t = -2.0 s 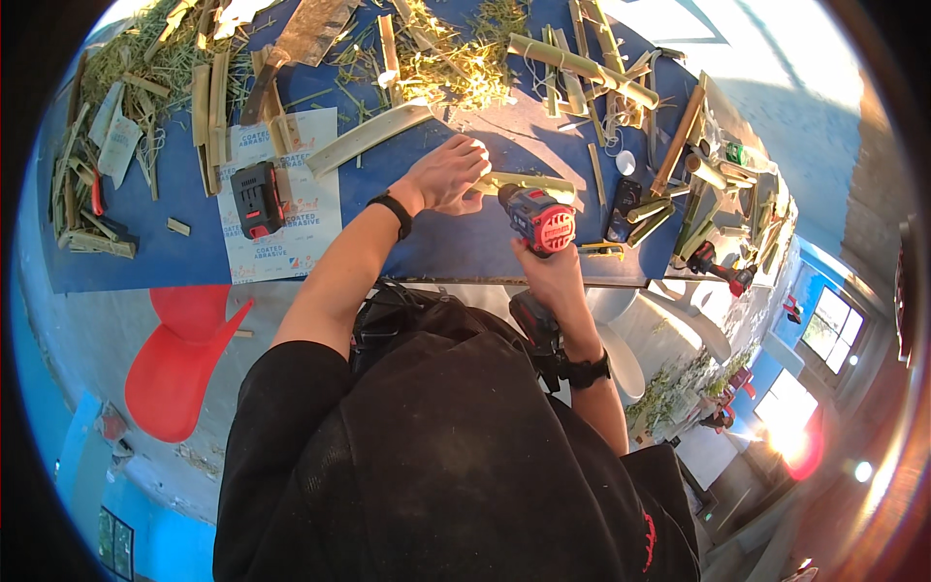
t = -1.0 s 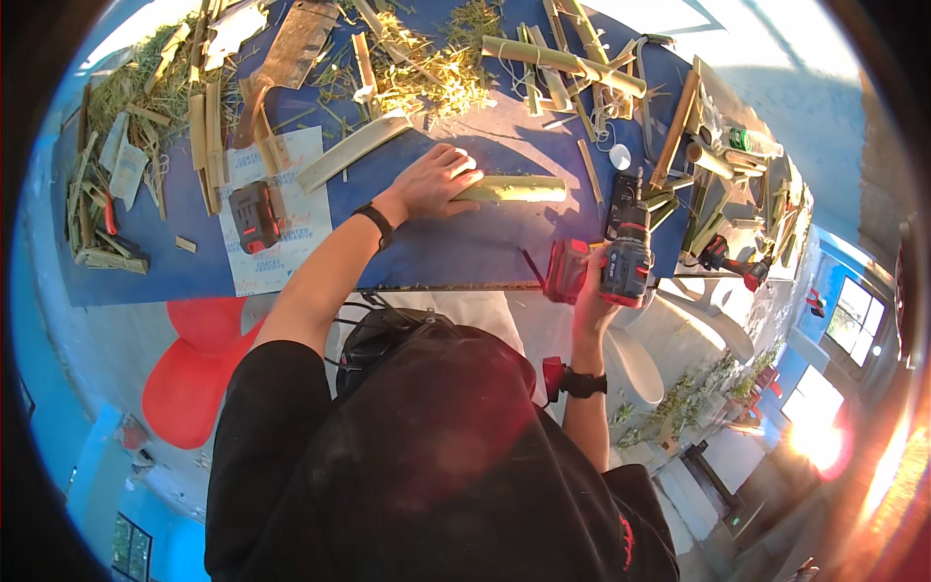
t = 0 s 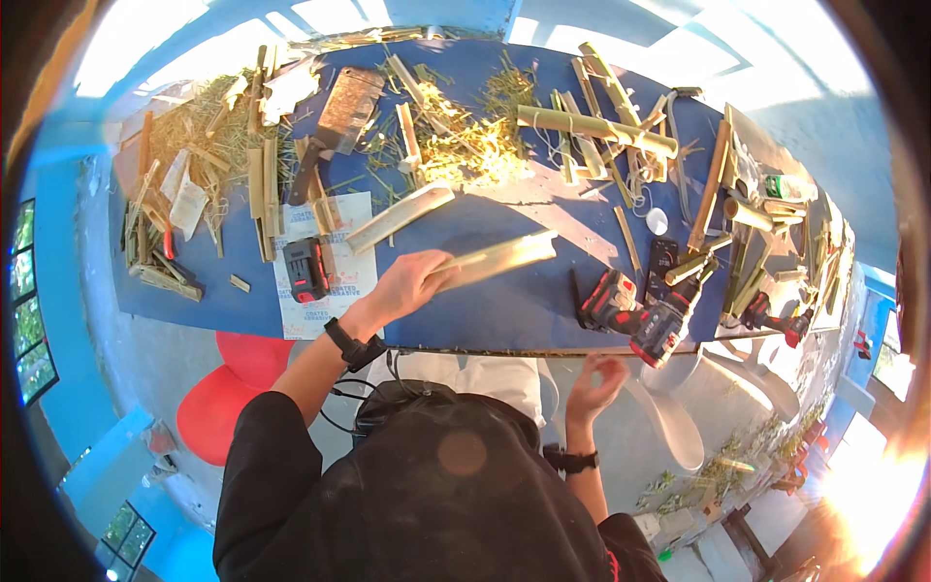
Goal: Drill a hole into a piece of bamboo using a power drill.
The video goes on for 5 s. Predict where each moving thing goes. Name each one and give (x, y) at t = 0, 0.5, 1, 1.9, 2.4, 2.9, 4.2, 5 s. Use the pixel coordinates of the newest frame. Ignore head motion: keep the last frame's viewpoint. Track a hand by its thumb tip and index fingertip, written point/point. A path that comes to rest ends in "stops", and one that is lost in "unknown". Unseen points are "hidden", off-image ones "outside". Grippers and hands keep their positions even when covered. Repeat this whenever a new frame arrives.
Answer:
green split bamboo piece: (492, 259) (471, 272) (467, 264) (484, 276) (478, 272) (478, 269) (527, 387) (630, 383)
left hand: (455, 270)/(450, 264) (444, 285)/(435, 278) (439, 277)/(428, 272) (452, 289)/(441, 287) (451, 292)/(443, 285) (453, 286)/(444, 281) (496, 394)/(511, 393) (414, 343)/(424, 340)
right hand: (589, 354)/(598, 354) (538, 442)/(554, 437) (542, 463)/(543, 477) (456, 324)/(462, 325) (499, 335)/(505, 335) (565, 356)/(569, 357) (545, 366)/(551, 365) (602, 377)/(606, 362)

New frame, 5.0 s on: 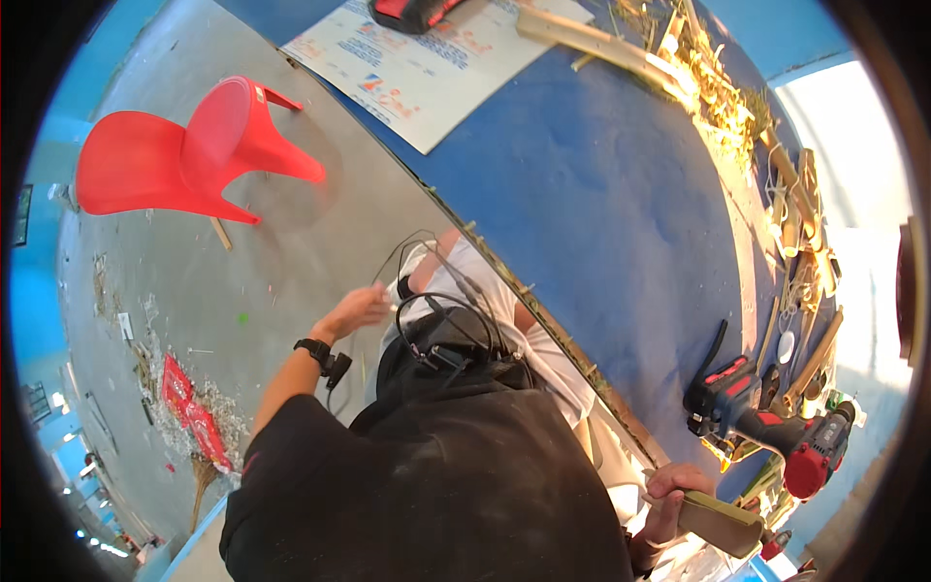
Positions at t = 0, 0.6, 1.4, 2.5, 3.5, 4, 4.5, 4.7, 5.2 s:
green split bamboo piece: (708, 518) (686, 497) (677, 498) hidden hidden (569, 475) (688, 399) (727, 342) (718, 229)
left hand: (376, 285)/(387, 293) (448, 305)/(459, 300) unknown
right hand: (674, 495)/(677, 478) (630, 490)/(635, 470) (624, 486)/(626, 471) (510, 448)/(510, 451) (528, 453)/(527, 455) (554, 470)/(554, 470) (635, 459)/(719, 395) (685, 387)/(750, 343) (709, 263)/(746, 240)

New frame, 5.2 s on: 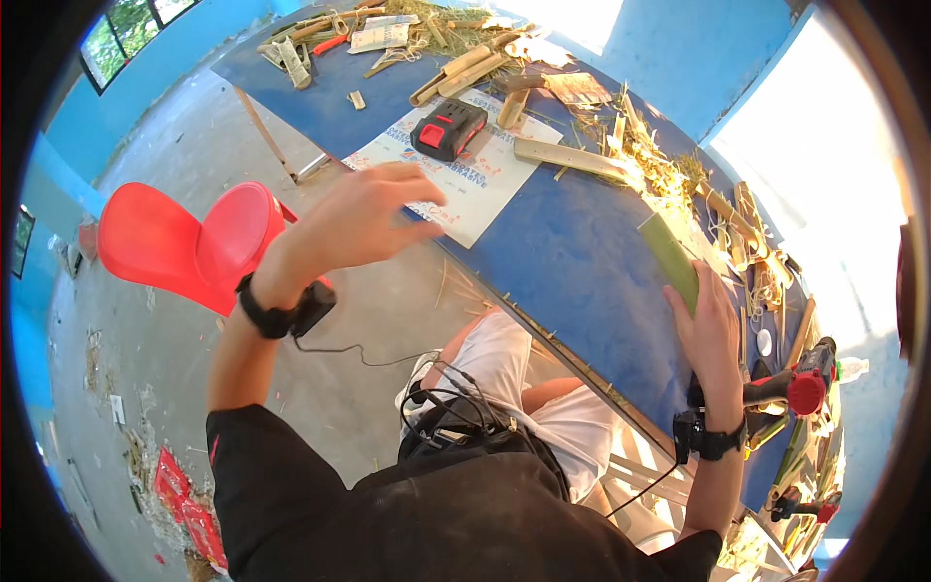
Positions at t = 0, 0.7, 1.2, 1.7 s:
green split bamboo piece: (673, 265) (660, 255) (648, 248) (648, 248)
white printed sandpaper sheet: (458, 169) (458, 153) (457, 145) (462, 144)
left hand: (430, 226)/(430, 200) (454, 200)/(454, 191) (456, 172)/(464, 165) (472, 152)/(470, 155)
right hand: (673, 291)/(696, 264) (572, 229)/(587, 188) (486, 181)/(491, 173) (468, 191)/(476, 176)

